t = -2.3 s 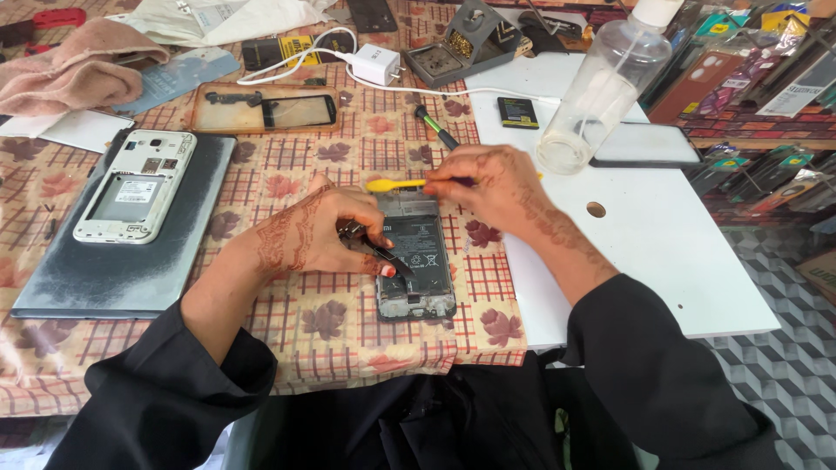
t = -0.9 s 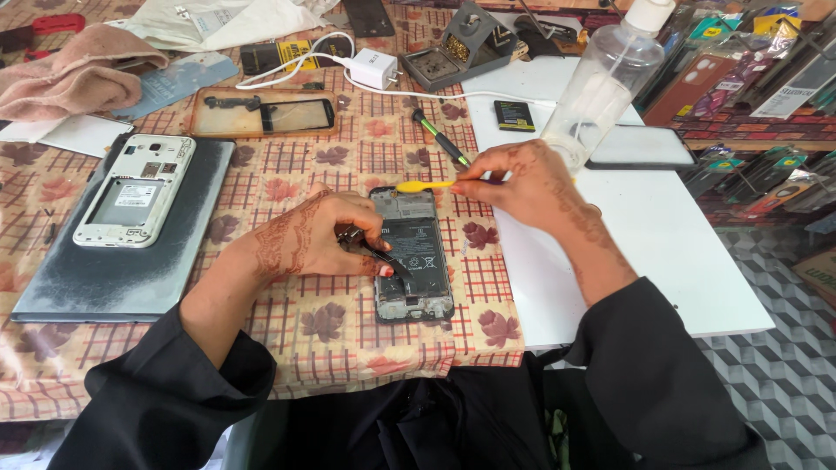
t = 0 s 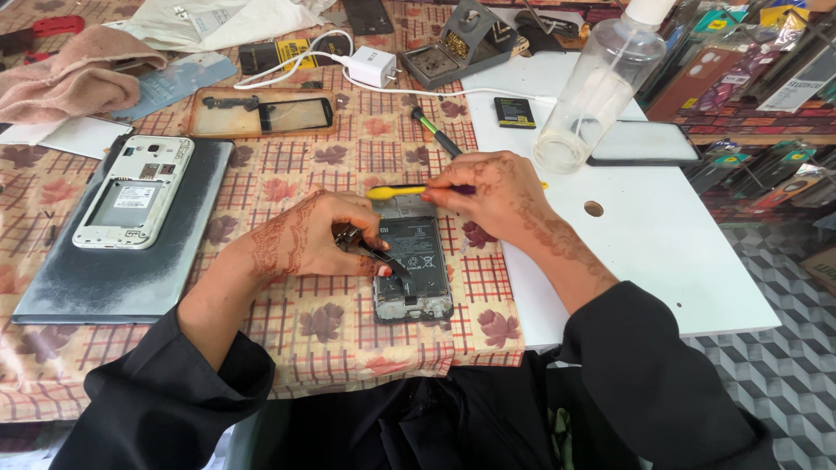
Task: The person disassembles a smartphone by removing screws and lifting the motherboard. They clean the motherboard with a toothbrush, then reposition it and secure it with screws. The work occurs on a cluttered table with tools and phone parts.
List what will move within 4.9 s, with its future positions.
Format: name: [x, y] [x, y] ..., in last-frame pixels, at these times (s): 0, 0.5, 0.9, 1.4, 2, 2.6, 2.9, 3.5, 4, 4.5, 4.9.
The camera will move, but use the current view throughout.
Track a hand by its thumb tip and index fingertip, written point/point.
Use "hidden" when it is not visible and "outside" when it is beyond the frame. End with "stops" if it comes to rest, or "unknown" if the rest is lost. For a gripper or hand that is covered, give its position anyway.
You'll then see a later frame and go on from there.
yellow and purple toothbrush: [441, 189] [445, 186] [460, 191] [478, 192] [501, 188] [478, 182] [482, 177] [520, 144] [499, 151] [523, 171] [523, 171]
phone motherboard: [346, 238] [345, 237] [345, 236] [347, 236] [347, 235] [346, 236] [347, 235] [343, 205] [339, 182] [377, 181] [402, 194]
left hand: [381, 278]/[360, 254] [378, 276]/[358, 251] [380, 275]/[359, 251] [381, 276]/[363, 253] [380, 276]/[360, 251] [382, 277]/[363, 254] [381, 275]/[360, 253] [379, 228]/[374, 203] [325, 155]/[333, 146] [363, 178]/[362, 171] [383, 182]/[376, 177]
right hand: [429, 201]/[432, 187] [429, 193]/[430, 183] [442, 206]/[442, 194] [468, 207]/[472, 193] [486, 205]/[491, 188] [467, 197]/[475, 183] [464, 186]/[469, 173] [518, 150]/[517, 125] [480, 147]/[491, 124] [411, 207]/[394, 177] [436, 204]/[414, 176]

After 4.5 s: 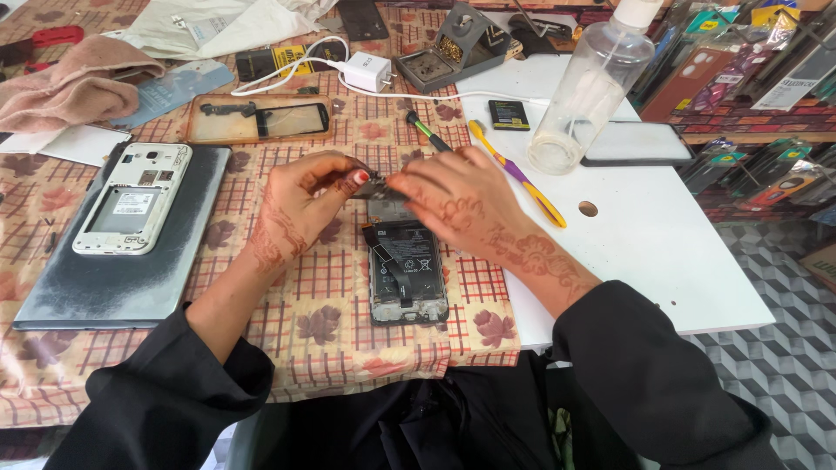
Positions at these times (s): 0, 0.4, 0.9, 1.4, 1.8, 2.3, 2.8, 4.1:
phone motherboard: [375, 184] [400, 197] [405, 201] [403, 202] [402, 203] [401, 205] [403, 206] [397, 205]
left hand: [360, 181]/[360, 174] [381, 186]/[374, 181] [385, 187]/[378, 187] [386, 191]/[379, 188] [381, 196]/[376, 187] [340, 189]/[379, 179] [344, 202]/[382, 200] [366, 215]/[388, 212]
right hand: [409, 210]/[391, 180] [434, 206]/[411, 179] [430, 205]/[415, 184] [419, 208]/[411, 189] [421, 208]/[412, 192] [452, 171]/[430, 151] [449, 197]/[412, 171] [419, 219]/[404, 204]

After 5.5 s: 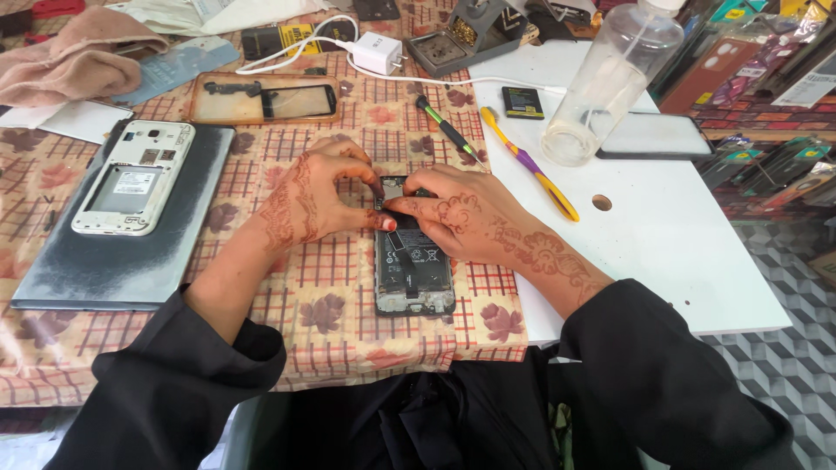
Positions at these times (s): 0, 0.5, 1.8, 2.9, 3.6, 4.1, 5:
left hand: [389, 232]/[372, 192] [394, 228]/[378, 195] [382, 196]/[394, 173] [385, 195]/[398, 169] [380, 210]/[398, 175] stops
right hand: [418, 219]/[390, 207] [424, 220]/[393, 209] [414, 209]/[388, 206] [387, 253]/[391, 203] [387, 252]/[389, 199] [386, 251]/[387, 197] [403, 236]/[395, 197]

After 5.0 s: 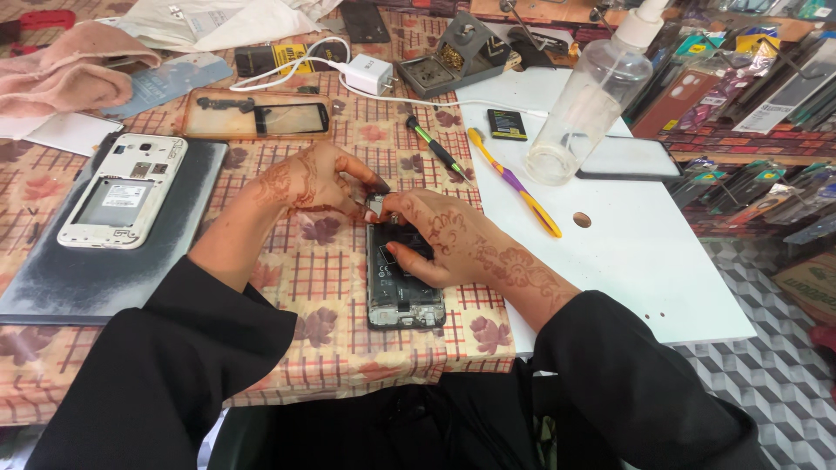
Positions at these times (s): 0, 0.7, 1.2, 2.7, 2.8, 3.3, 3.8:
green and black screwdriver: [438, 149] [435, 147] [432, 145] [378, 144] [382, 141] [396, 135] [431, 140]
left hand: [363, 220]/[383, 189] [294, 159]/[304, 146] [316, 204]/[318, 177] [310, 185]/[318, 174] [309, 183]/[319, 170] [336, 201]/[339, 175] [358, 230]/[337, 202]
right hand: [391, 251]/[383, 212] [437, 177]/[443, 146] [439, 160]/[439, 125] [365, 162]/[412, 96] [369, 157]/[420, 90] [385, 149]/[439, 82] [423, 153]/[474, 88]

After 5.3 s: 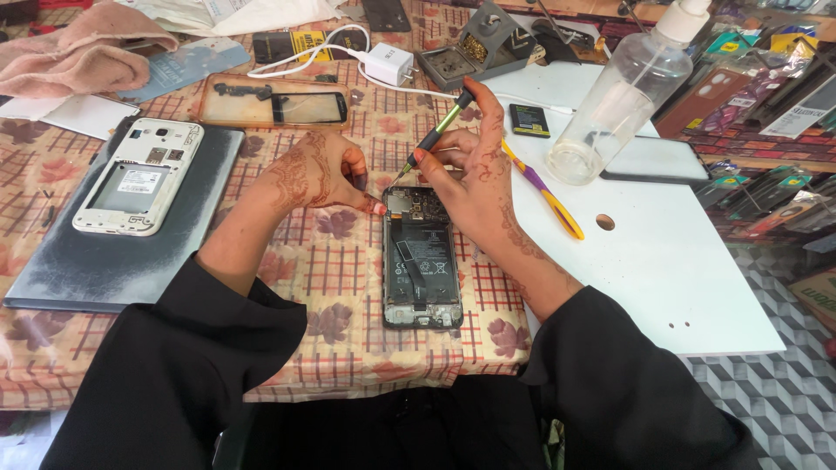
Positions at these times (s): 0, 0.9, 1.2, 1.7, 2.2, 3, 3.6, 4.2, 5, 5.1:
green and black screwdriver: [430, 140] [401, 142] [409, 137] [393, 141] [398, 141] [404, 142] [403, 145] stops
left hand: [378, 217]/[354, 193] [383, 221]/[354, 197] [385, 218]/[358, 197] [385, 213]/[359, 198] [382, 212]/[367, 195] [382, 237]/[368, 195] stops
right hand: [423, 156]/[473, 80] [396, 155]/[414, 91] [401, 146]/[430, 88] [388, 155]/[401, 104] [390, 160]/[411, 105] [394, 157]/[421, 108] [390, 170]/[421, 105] [394, 158]/[414, 110] stops

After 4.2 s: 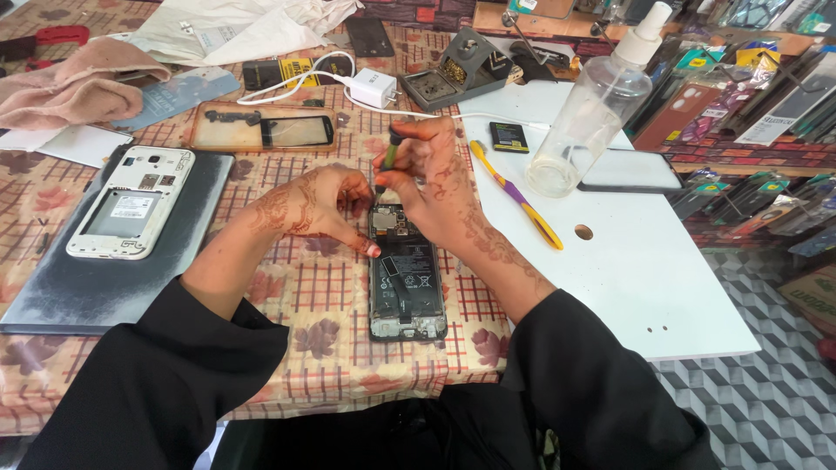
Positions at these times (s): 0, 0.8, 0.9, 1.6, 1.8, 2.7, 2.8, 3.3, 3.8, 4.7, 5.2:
green and black screwdriver: [387, 163] [388, 161] [384, 161] [383, 164] [380, 162] [390, 155] [398, 155] [378, 167] [377, 170] [495, 159] [480, 164]
left hand: [370, 255]/[360, 214] [371, 257]/[360, 214] [370, 258]/[360, 214] [371, 256]/[355, 215] [371, 256]/[357, 215] [355, 201]/[357, 177] [332, 182]/[328, 165] [324, 198]/[315, 178] [326, 197]/[316, 174] [400, 263]/[414, 205] [405, 256]/[415, 214]
right hand: [383, 176]/[400, 130] [383, 172]/[399, 125] [381, 177]/[398, 128] [378, 180]/[393, 131] [379, 176]/[384, 128] [385, 176]/[403, 110] [390, 174]/[417, 113] [370, 184]/[408, 146] [371, 187]/[406, 150] [490, 166]/[545, 121] [477, 170]/[527, 122]

